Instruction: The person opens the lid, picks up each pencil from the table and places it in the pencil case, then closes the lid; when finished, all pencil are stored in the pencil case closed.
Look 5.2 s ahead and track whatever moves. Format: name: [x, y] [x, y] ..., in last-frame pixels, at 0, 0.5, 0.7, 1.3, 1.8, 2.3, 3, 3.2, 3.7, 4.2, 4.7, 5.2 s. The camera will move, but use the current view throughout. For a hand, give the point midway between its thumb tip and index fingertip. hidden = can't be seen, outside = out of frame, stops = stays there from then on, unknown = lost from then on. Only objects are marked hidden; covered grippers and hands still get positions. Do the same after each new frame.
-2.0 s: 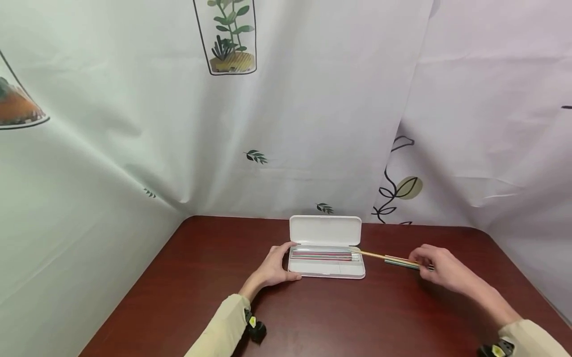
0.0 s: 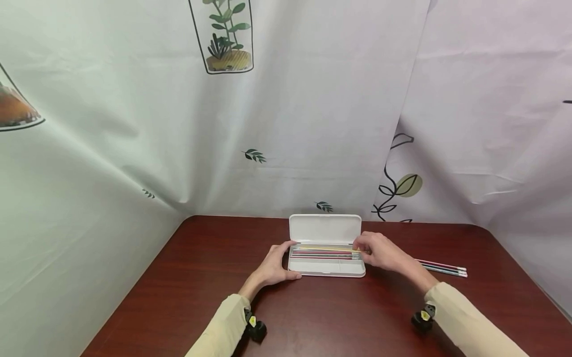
teal green pencil: [431, 269] [431, 269] [431, 269] [431, 269] [431, 269] [431, 269] [431, 269] [431, 269] [422, 266] [422, 268] [420, 269] [406, 263]
right hand: [358, 256] [355, 256] [353, 257] [349, 257] [349, 257] [385, 252] [445, 273] [450, 276] [453, 280] [454, 282] [453, 284] [438, 275]

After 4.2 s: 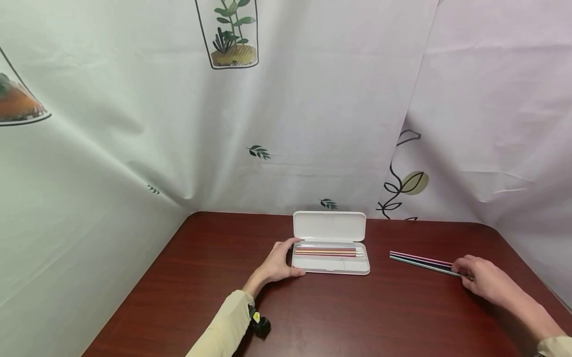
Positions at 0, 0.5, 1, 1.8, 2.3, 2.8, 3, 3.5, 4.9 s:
teal green pencil: [430, 267] [429, 267] [413, 261] [386, 252] [361, 248] [339, 246] [333, 246] [328, 247] [328, 249]
right hand: [460, 281] [459, 283] [444, 274] [415, 261] [388, 255] [369, 252] [363, 252] [356, 251] [436, 264]

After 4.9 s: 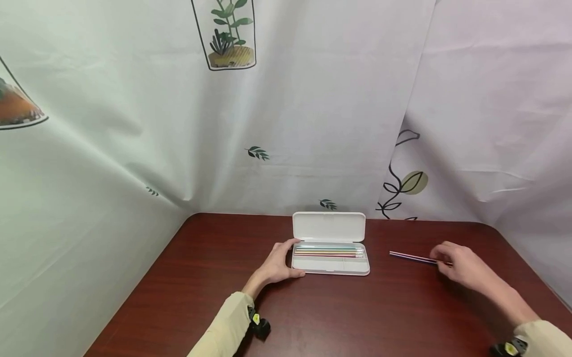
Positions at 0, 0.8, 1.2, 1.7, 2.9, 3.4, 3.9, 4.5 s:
dark blue pencil: [425, 261] [429, 263] [429, 264] [426, 260] [373, 248] [352, 246] [335, 245] [329, 245]
right hand: [436, 264] [460, 275] [461, 276] [457, 273] [402, 255] [379, 250] [361, 250] [353, 248]

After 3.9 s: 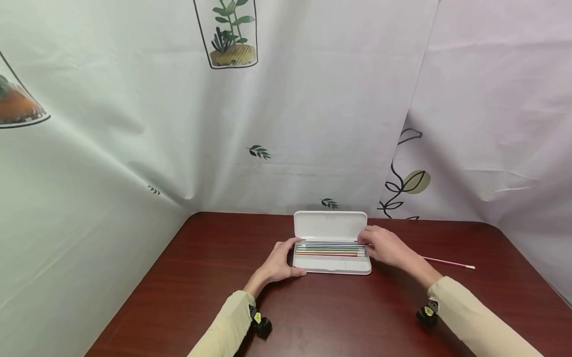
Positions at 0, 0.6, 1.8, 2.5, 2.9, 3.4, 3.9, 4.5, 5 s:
pink-red pencil: [432, 259] [432, 259] [432, 259] [435, 258] [434, 257] [433, 258] [433, 258] [415, 252] [399, 251]
right hand: [362, 249] [354, 248] [448, 266] [463, 270] [461, 269] [461, 271] [461, 272] [445, 264] [427, 262]

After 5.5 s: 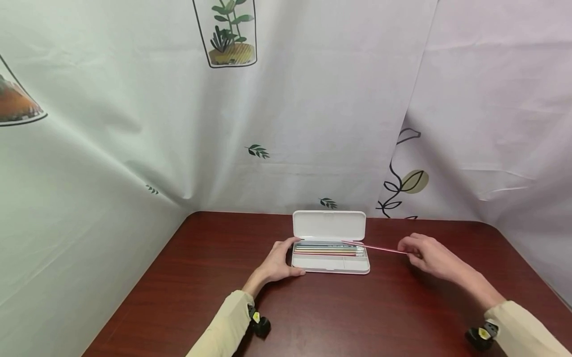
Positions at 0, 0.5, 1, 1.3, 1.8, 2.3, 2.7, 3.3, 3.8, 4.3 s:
pink-red pencil: [378, 248] [359, 246] [341, 247] [334, 247] [328, 248] stops
right hand: [404, 257] [384, 253] [367, 253] [360, 253] [352, 253] [351, 254] [364, 239] [369, 214] [359, 211] [359, 214]

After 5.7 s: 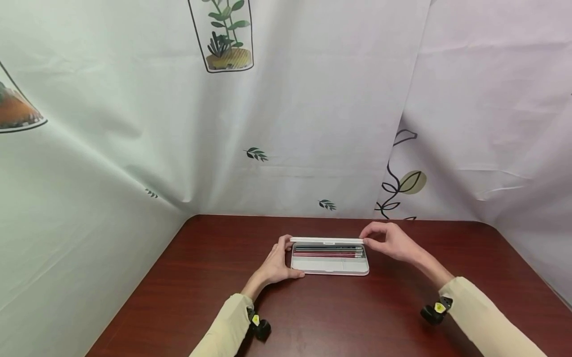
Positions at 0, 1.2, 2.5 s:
right hand: [360, 243] [361, 254] [358, 264]

